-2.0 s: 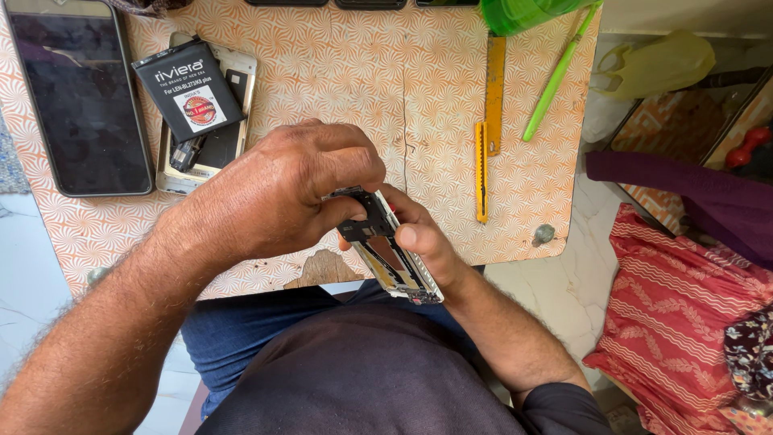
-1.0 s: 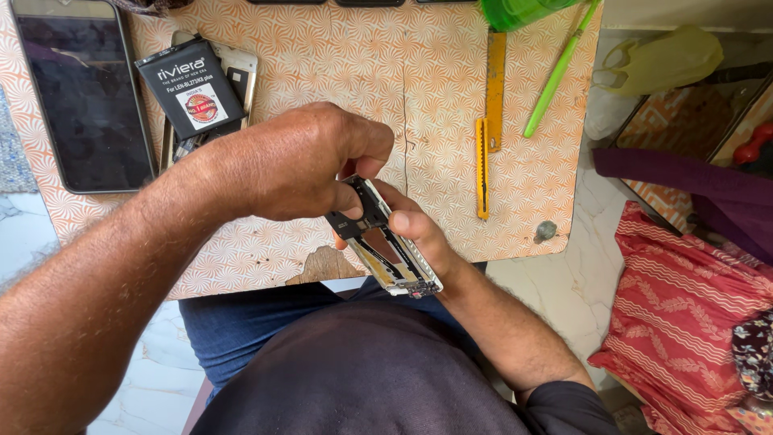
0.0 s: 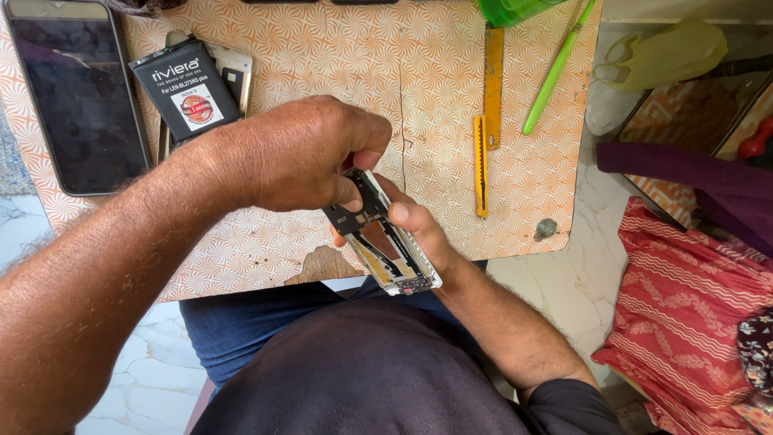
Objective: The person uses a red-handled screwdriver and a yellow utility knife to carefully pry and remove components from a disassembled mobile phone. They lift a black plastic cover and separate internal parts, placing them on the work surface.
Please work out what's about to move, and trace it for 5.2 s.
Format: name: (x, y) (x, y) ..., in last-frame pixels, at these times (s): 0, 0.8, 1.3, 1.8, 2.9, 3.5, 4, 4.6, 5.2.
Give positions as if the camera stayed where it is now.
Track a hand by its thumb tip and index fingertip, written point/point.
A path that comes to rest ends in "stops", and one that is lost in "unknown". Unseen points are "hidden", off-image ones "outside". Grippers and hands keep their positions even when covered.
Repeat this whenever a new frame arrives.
disassembled white phone: (386, 237) (396, 229) (397, 230) (393, 221) (359, 213) (381, 232) (371, 234) (381, 228) (383, 229)
black plastic cover: (358, 203) (388, 197) (386, 196) (386, 184) hidden (347, 190) (341, 196) (346, 193) (352, 194)
left hand: (348, 199)/(346, 168) (370, 203)/(353, 171) (370, 199)/(358, 175) (364, 178)/(352, 158) (296, 123)/(351, 115) (323, 190)/(295, 154) (340, 180)/(304, 129) (342, 175)/(327, 130) (346, 178)/(328, 167)
right hand: (394, 206)/(338, 191) (441, 216)/(368, 195) (441, 221)/(376, 200) (435, 197)/(368, 191) (350, 216)/(363, 143) (390, 208)/(349, 168) (374, 217)/(341, 155) (384, 211)/(354, 159) (384, 211)/(352, 163)

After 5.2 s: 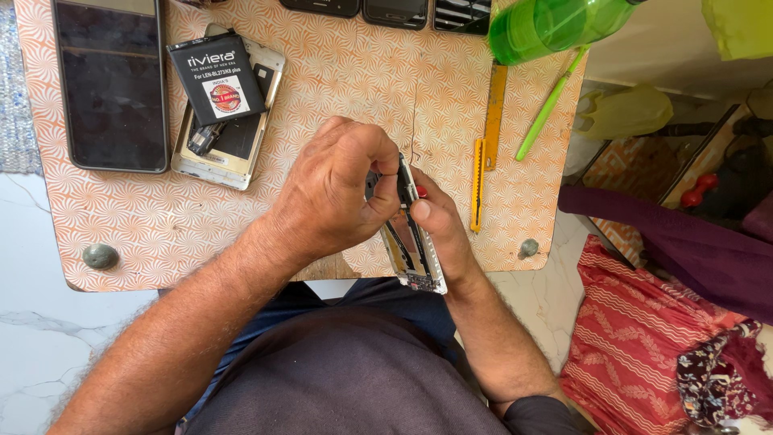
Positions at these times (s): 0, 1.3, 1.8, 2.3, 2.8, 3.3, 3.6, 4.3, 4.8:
disassembled white phone: (411, 226) (421, 195) (412, 197) (395, 196) (395, 194) (395, 205) (395, 199) (389, 191) (381, 192)
black plastic cover: (397, 187) (416, 153) (405, 162) (386, 166) (387, 161) (393, 177) (395, 167) (389, 161) (372, 154)
left hand: (388, 174)/(385, 159) (234, 103)/(306, 92) (178, 123)/(216, 88) (379, 194)/(377, 123) (370, 184)/(366, 118) (371, 192)/(369, 122) (375, 172)/(352, 87) (362, 153)/(349, 91) (337, 129)/(328, 93)
right hand: (422, 206)/(381, 166) (455, 171)/(397, 152) (447, 171)/(384, 156) (425, 174)/(371, 160) (432, 176)/(368, 162) (431, 196)/(372, 168) (436, 185)/(378, 166) (427, 174)/(370, 156) (417, 162)/(353, 153)

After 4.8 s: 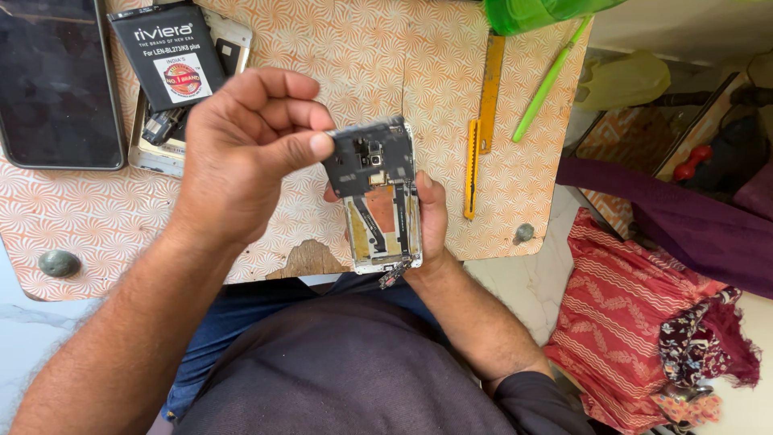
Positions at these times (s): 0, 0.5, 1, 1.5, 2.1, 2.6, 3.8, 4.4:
disassembled white phone: (382, 205) (381, 200) (374, 209) (371, 211) (361, 205) (356, 206) (336, 200) (342, 176)
black plastic cover: (370, 157) (204, 108) (183, 94) (174, 90) (163, 84) stops
red-handled screwdriver: hidden hidden hidden hidden (421, 193) (433, 200) (432, 145) (416, 150)
yellow utility knife: (471, 169) (471, 169) (471, 169) (471, 169) (471, 169) (471, 169) hidden (483, 181)
small square metallic phone component: hidden (378, 172) (372, 179) (367, 185) (365, 182) (360, 183) (340, 175) (341, 155)
left hand: (328, 138)/(314, 91) (124, 101)/(56, 33) (115, 99)/(91, 55) (223, 130)/(213, 100) (336, 219)/(335, 173) (329, 215)/(332, 174) (319, 195)/(306, 170) (332, 197)/(303, 167)
right hand: (424, 170)/(347, 158) (415, 177)/(344, 143) (409, 192)/(339, 165) (420, 192)/(341, 177) (414, 201)/(381, 187) (397, 214)/(388, 193) (447, 158)/(458, 146) (482, 207)/(511, 159)

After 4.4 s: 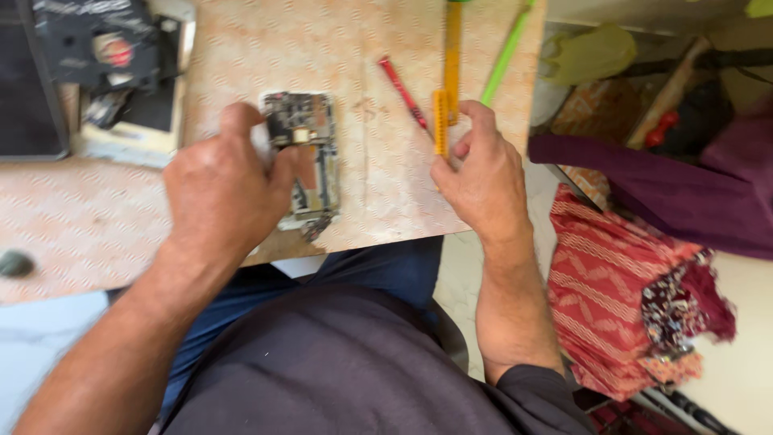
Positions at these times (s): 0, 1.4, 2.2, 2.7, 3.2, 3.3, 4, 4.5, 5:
yellow utility knife: (441, 130) (369, 181) (354, 166) (347, 165) (348, 163) (345, 163) (343, 164) (331, 166) (333, 166)
left hand: (291, 151)/(259, 122) (282, 140)/(288, 120) (271, 114)/(269, 92) (276, 117)/(269, 93) (270, 119)/(271, 92) (268, 118)/(269, 89) (267, 118)/(271, 93) (263, 124)/(270, 92) (266, 126)/(272, 99)
right hand: (444, 158)/(466, 107) (354, 186)/(353, 173) (345, 174)/(350, 157) (342, 174)/(339, 160) (343, 173)/(341, 158) (341, 173)/(339, 157) (339, 175)/(336, 159) (338, 182)/(320, 168) (338, 180)/(324, 169)

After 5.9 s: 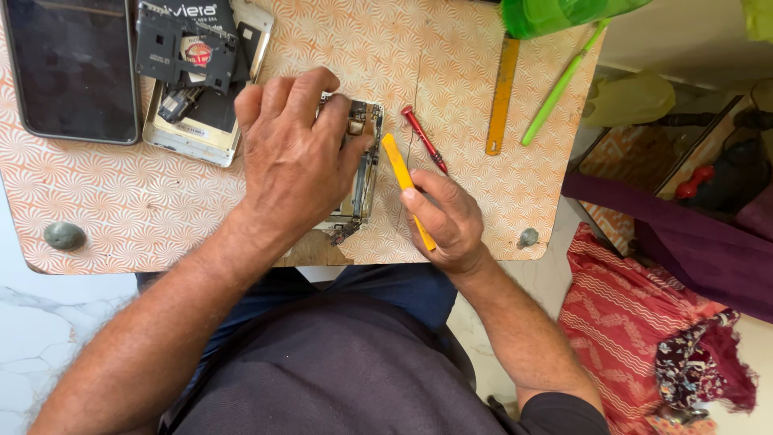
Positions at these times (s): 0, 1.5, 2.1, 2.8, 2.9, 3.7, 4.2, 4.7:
yellow utility knife: (408, 192) (413, 186) (447, 175) (454, 160) (469, 164) stops
small square metallic phone component: (355, 127) hidden (190, 113) stops
left hand: (363, 141)/(345, 114) (183, 111)/(185, 119) (293, 183)/(281, 154) (309, 191)/(293, 196) (308, 189)/(292, 194) (318, 274)/(296, 255) (317, 267)/(315, 262) (319, 278)/(327, 263)
right hand: (404, 199)/(407, 192) (400, 195)/(410, 192) (428, 183)/(437, 177) (472, 185)/(455, 169) (477, 184)/(462, 166) (351, 242)/(351, 220) (342, 275)/(349, 251) (350, 266)/(355, 247)

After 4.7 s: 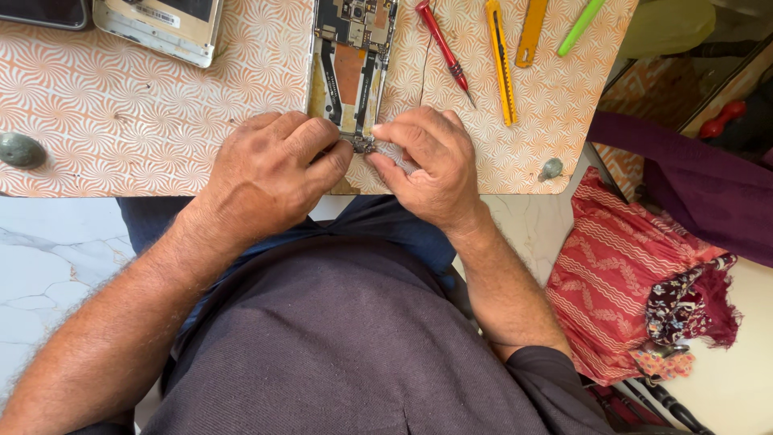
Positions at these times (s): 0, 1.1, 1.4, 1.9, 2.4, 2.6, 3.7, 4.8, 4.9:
yellow utility knife: (500, 62) (505, 74) (443, 138) (444, 146) (434, 147) (430, 145) (391, 160) stops
left hand: (336, 166)/(344, 148) (343, 128)/(340, 115) (346, 121)/(339, 115) (342, 124)/(342, 93) (340, 116)/(346, 86) (343, 116)/(346, 86) (345, 127)/(339, 121) (349, 128)/(349, 128) (349, 128)/(348, 127)
right hand: (368, 160)/(377, 129) (504, 75)/(512, 58) (453, 146)/(432, 117) (458, 154)/(438, 139) (450, 151)/(432, 153) (445, 149)/(429, 152) (399, 166)/(407, 143) (395, 158)/(404, 139) (394, 159)/(406, 139)

